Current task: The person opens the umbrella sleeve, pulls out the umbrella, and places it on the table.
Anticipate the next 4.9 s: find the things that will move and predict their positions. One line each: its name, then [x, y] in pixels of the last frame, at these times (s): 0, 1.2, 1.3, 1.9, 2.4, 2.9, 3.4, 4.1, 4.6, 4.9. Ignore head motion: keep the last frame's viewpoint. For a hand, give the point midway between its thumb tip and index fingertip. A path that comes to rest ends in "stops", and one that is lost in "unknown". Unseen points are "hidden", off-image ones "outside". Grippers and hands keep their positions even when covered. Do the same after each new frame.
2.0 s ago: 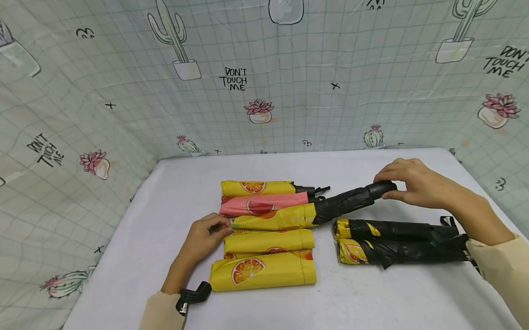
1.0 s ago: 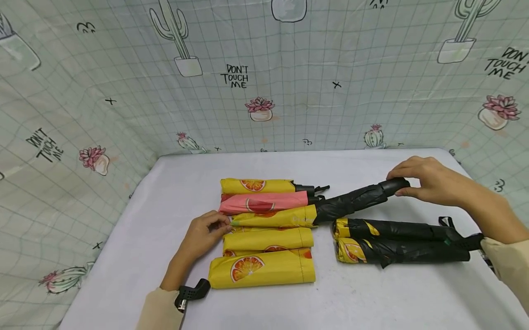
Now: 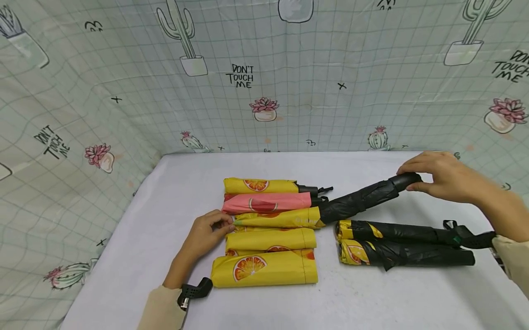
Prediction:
black and yellow folded umbrella: [365, 199] [377, 195] [381, 195] [389, 200] [394, 209] [390, 212] [379, 213] stops
left hand: [237, 225] [237, 225] [237, 225] [237, 224] [237, 224] [237, 222] [228, 196] [232, 202] stops
right hand: [402, 183] [419, 182] [423, 183] [434, 192] [434, 204] [429, 210] [399, 191] [343, 193] [328, 195] [318, 196]

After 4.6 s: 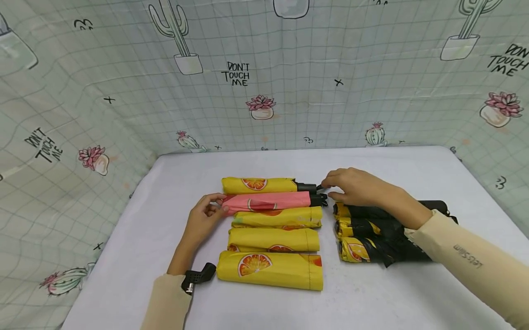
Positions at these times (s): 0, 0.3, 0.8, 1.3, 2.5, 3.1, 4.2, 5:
black and pink folded umbrella: [316, 199] [316, 199] [312, 199] [313, 200] [318, 195] [320, 193] [322, 190] [328, 188]
right hand: [326, 192] [316, 193] [308, 194] [311, 205] [319, 199] [325, 194] [329, 190] [344, 186]

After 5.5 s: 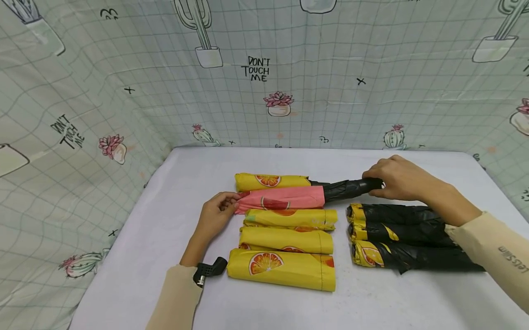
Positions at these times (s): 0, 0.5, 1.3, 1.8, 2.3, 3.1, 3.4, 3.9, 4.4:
black and pink folded umbrella: [347, 190] [349, 191] [366, 189] [375, 190] [386, 193] [396, 192] stops
left hand: [243, 200] [242, 200] [243, 200] [242, 200] [243, 200] [243, 200] [234, 192] [244, 180] [242, 182]
right hand: [367, 188] [377, 187] [400, 184] [410, 186] [421, 191] [436, 191] [427, 182] [351, 177] [321, 187]

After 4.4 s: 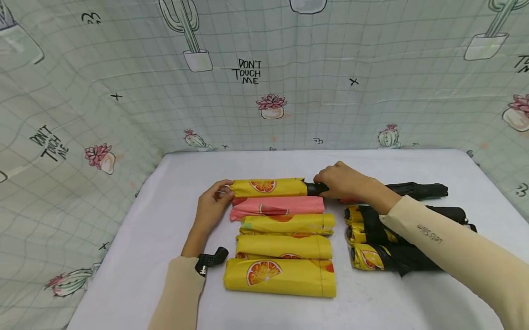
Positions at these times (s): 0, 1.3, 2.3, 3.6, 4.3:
black and yellow folded umbrella: [315, 189] [322, 180] [331, 177] [349, 177] [375, 174]
right hand: [318, 190] [337, 183] [359, 175] [390, 172] [412, 173]

